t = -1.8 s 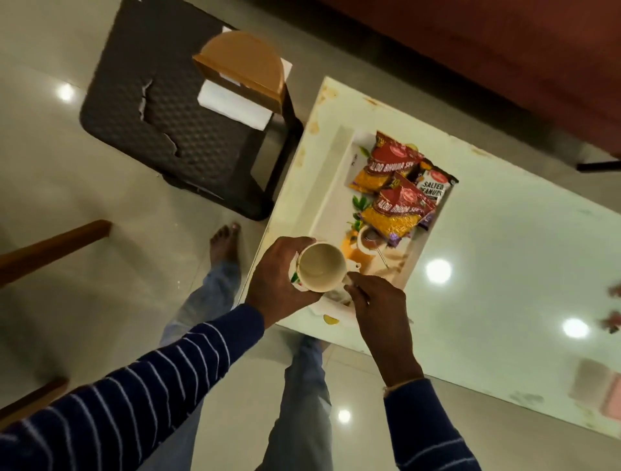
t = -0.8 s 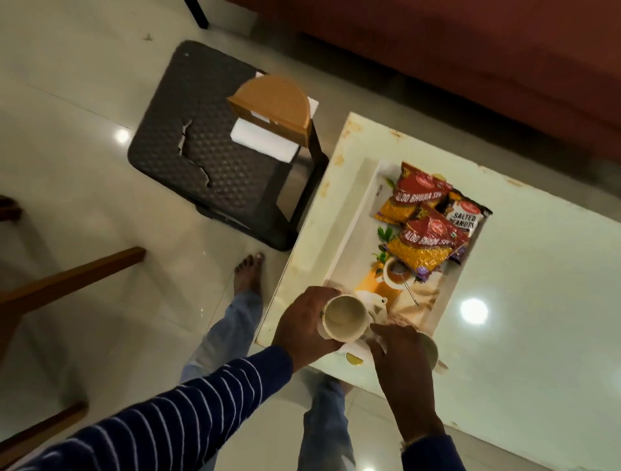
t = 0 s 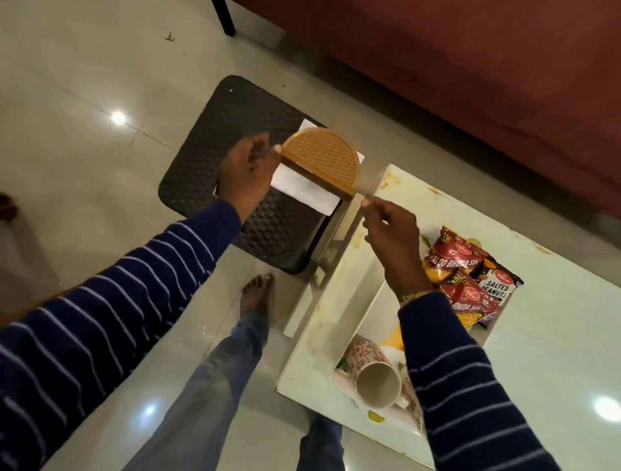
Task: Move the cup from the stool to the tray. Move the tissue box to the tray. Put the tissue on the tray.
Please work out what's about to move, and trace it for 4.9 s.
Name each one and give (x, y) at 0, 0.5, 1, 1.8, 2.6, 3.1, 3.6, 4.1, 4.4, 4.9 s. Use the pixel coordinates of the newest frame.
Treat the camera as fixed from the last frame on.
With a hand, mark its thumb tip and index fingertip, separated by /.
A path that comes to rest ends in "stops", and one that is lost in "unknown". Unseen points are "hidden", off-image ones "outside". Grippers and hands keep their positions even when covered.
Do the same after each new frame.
brown tissue holder: (321, 160) (319, 156) (380, 250) (420, 333) (404, 332) stops
white tissues: (309, 188) (309, 188) (309, 188) (309, 188) (309, 188) (309, 188) (330, 170) (377, 211) (433, 300) (438, 360)
left hand: (279, 146)/(268, 136) (292, 144)/(283, 140) (356, 260)/(353, 214) (400, 347)/(413, 320) (392, 332)/(393, 295) (295, 166)/(273, 151) (301, 176)/(285, 150) (353, 210)/(349, 196) (411, 290)/(419, 273) (412, 339)/(429, 351)
right hand: (365, 198)/(358, 199) (346, 170)/(349, 161) (411, 293)/(421, 281) (450, 375)/(462, 349) (465, 379)/(479, 349) (353, 218)/(361, 208) (331, 177)/(342, 173) (382, 230)/(388, 210) (460, 323)/(465, 302) (477, 382)/(479, 379)

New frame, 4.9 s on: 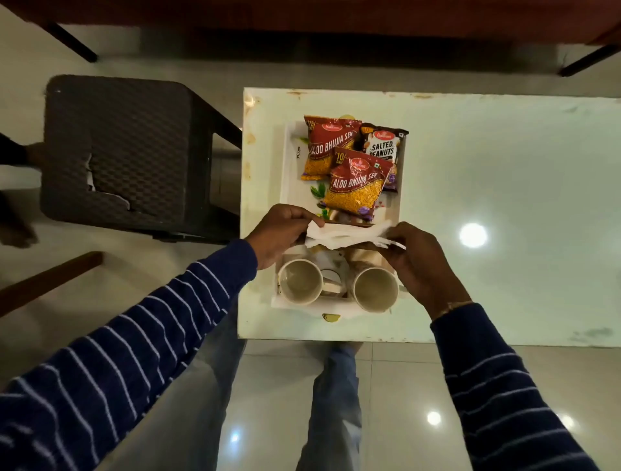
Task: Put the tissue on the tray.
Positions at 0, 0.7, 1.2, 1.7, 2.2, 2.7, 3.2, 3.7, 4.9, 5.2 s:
floral mug: (300, 278) (300, 278) (300, 278) (300, 278) (300, 278) (364, 288) (457, 276) (467, 278) stops
brown tissue holder: (347, 238) (347, 238) (347, 238) (347, 238) (347, 238) (398, 238) (471, 232) (481, 233) stops
white tissues: (347, 235) (349, 237) (348, 233) (348, 233) (348, 233) (407, 237) (495, 228) (504, 230) stops
white serving tray with snacks: (340, 216) (340, 216) (340, 216) (340, 216) (337, 217) (392, 217) (472, 209) (483, 208) (477, 215) (477, 215)
left hand: (312, 226)/(324, 227) (321, 220)/(315, 223) (260, 281)/(258, 284) (322, 320)/(328, 320) (329, 313)/(331, 313) (395, 320)/(391, 316) (475, 309)/(467, 308) (483, 309)/(479, 311) outside/(604, 362) outside
right hand: (385, 235)/(382, 231) (384, 233)/(384, 235) (420, 203)/(418, 213) (383, 126)/(381, 125) (336, 107)/(351, 128) (395, 105)/(407, 129) (489, 103)/(490, 124) (502, 107)/(502, 130) outside outside

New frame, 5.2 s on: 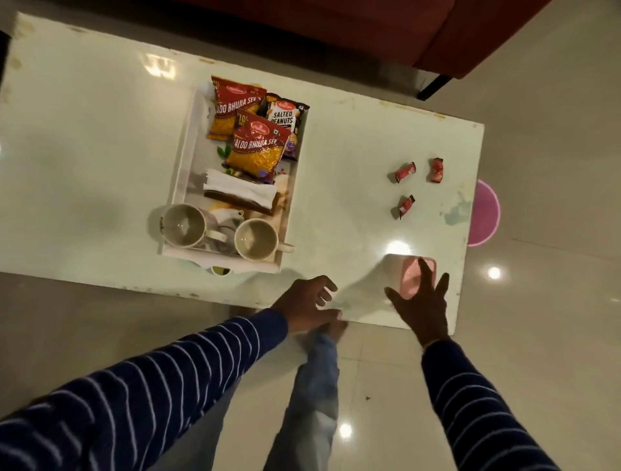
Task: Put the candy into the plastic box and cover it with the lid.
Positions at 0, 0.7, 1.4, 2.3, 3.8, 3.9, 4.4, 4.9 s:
pink lid: (417, 277) (406, 266) (442, 263) (442, 256) stops
clear plastic box: (413, 279) (394, 268) (376, 245) (361, 225) (357, 222) stops
red wrapped candy: (437, 170) (437, 170) (437, 170) (437, 170) (417, 182) (392, 197) (368, 213) (368, 213)
red wrapped candy: (405, 172) (405, 172) (405, 172) (405, 172) (405, 172) (405, 172) (404, 186) (367, 227)
left hand: (341, 317)/(335, 295) (398, 303)/(397, 231) (391, 279)/(380, 214) (373, 256)/(353, 194) (367, 245)/(354, 190) stops
right hand: (386, 293)/(420, 263) (383, 281)/(412, 244) (439, 272)/(442, 253) (404, 218)/(409, 197) (411, 198)/(411, 189) (386, 217)/(385, 206) (414, 188)/(405, 183) (388, 229)/(394, 209)

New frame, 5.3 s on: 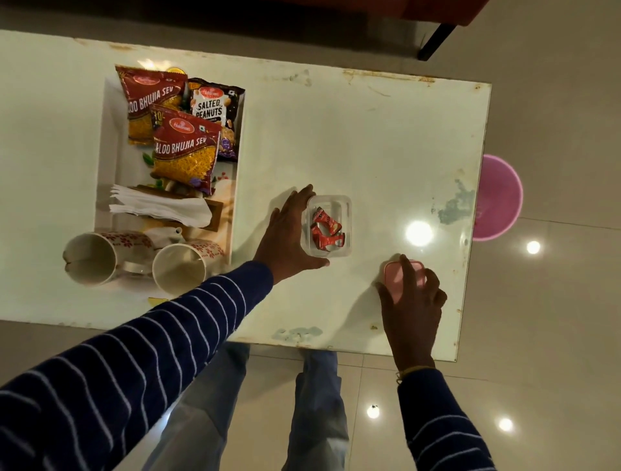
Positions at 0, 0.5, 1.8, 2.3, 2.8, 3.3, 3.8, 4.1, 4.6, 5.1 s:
pink lid: (401, 282) (360, 252) (324, 226) (325, 227) (323, 226) (318, 207) (310, 211) (327, 240) (327, 243) (300, 220)
clear plastic box: (327, 226) (326, 225) (324, 229) (326, 229) (324, 228) (314, 226) (310, 220) (326, 241) (327, 244) (301, 222)
left hand: (333, 260)/(307, 190) (330, 264)/(306, 188) (317, 216)/(312, 201) (313, 191)/(318, 208) (314, 191)/(307, 205) (307, 181)/(302, 195) (286, 181)/(299, 202) (314, 196)/(329, 213) (316, 187)/(325, 214) (281, 188)/(279, 178)
right hand: (378, 286)/(407, 258) (361, 238)/(382, 212) (349, 204)/(339, 199) (362, 184)/(334, 210) (355, 185)/(331, 202) (310, 252)/(323, 223) (309, 255)/(309, 225) (364, 188)/(341, 197) (350, 184)/(323, 205) (325, 207)/(321, 198)

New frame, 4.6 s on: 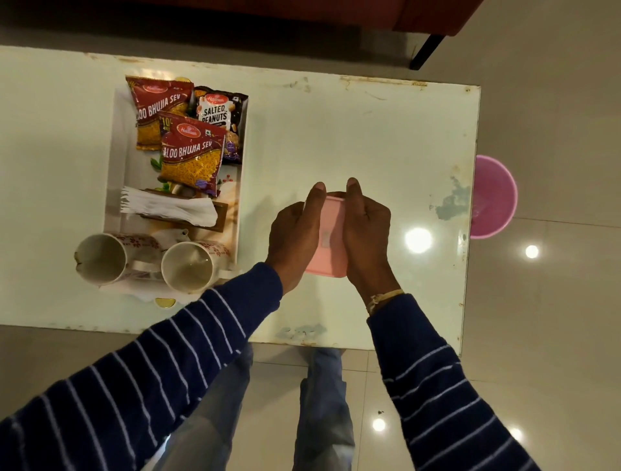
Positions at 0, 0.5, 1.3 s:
pink lid: (331, 236) (304, 218) (299, 210)
clear plastic box: (331, 238) (304, 220) (299, 212)
left hand: (319, 183)/(328, 211) (285, 188)/(282, 179) (271, 186)/(258, 163)
right hand: (351, 180)/(326, 201) (327, 205)/(323, 198) (323, 197)/(339, 189)

